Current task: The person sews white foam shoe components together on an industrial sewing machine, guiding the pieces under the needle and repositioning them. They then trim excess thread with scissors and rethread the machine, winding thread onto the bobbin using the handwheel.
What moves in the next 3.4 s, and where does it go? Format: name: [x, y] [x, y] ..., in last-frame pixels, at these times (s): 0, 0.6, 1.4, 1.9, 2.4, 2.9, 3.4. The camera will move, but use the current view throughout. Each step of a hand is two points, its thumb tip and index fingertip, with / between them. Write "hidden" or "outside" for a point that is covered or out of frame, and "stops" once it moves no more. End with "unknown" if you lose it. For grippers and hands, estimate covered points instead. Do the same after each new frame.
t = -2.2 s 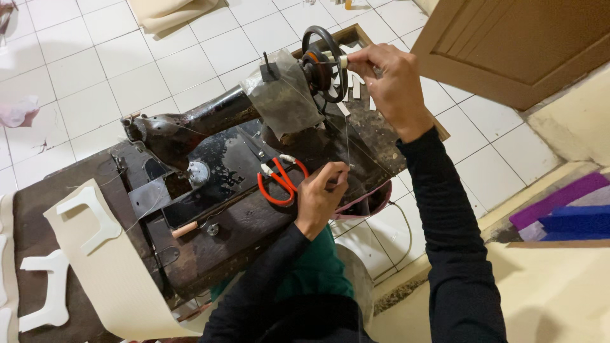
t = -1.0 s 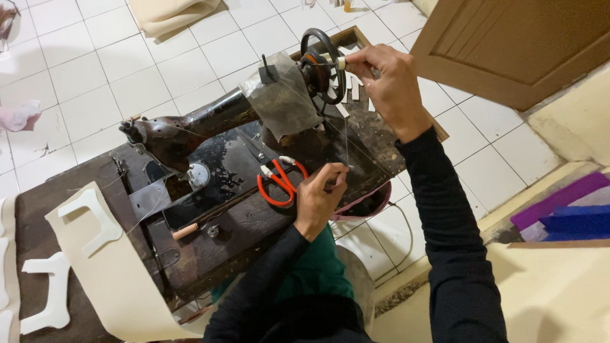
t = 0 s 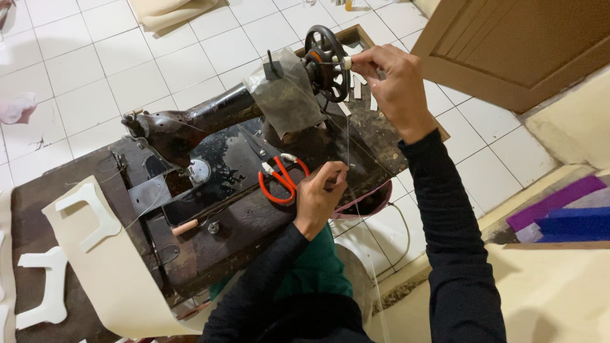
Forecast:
bobbin wound with white thread: [347, 63] [271, 152] [210, 222] [246, 209] [245, 207] [244, 205] [242, 203]
thin metal rod: [332, 64] [263, 156] [262, 222] [305, 180] [342, 144] hidden hidden
empty metal bobbin: [353, 167] [353, 167] [353, 167] [353, 167] [353, 167] [332, 164] [325, 173]
strand of white thread: [348, 143] [306, 210] [264, 286] [293, 270] [358, 290] [346, 274] [307, 262]
left hand: [344, 177]/[343, 168] [270, 178]/[244, 146] [213, 230]/[211, 211] [251, 212]/[246, 199] [273, 208]/[269, 185] [272, 204]/[268, 184] [308, 203]/[308, 191]
right hand: [355, 67]/[355, 58] [291, 147]/[287, 140] [255, 236]/[244, 238] [318, 203]/[311, 189] [353, 172]/[350, 154] [335, 166]/[330, 158] [330, 174]/[321, 172]

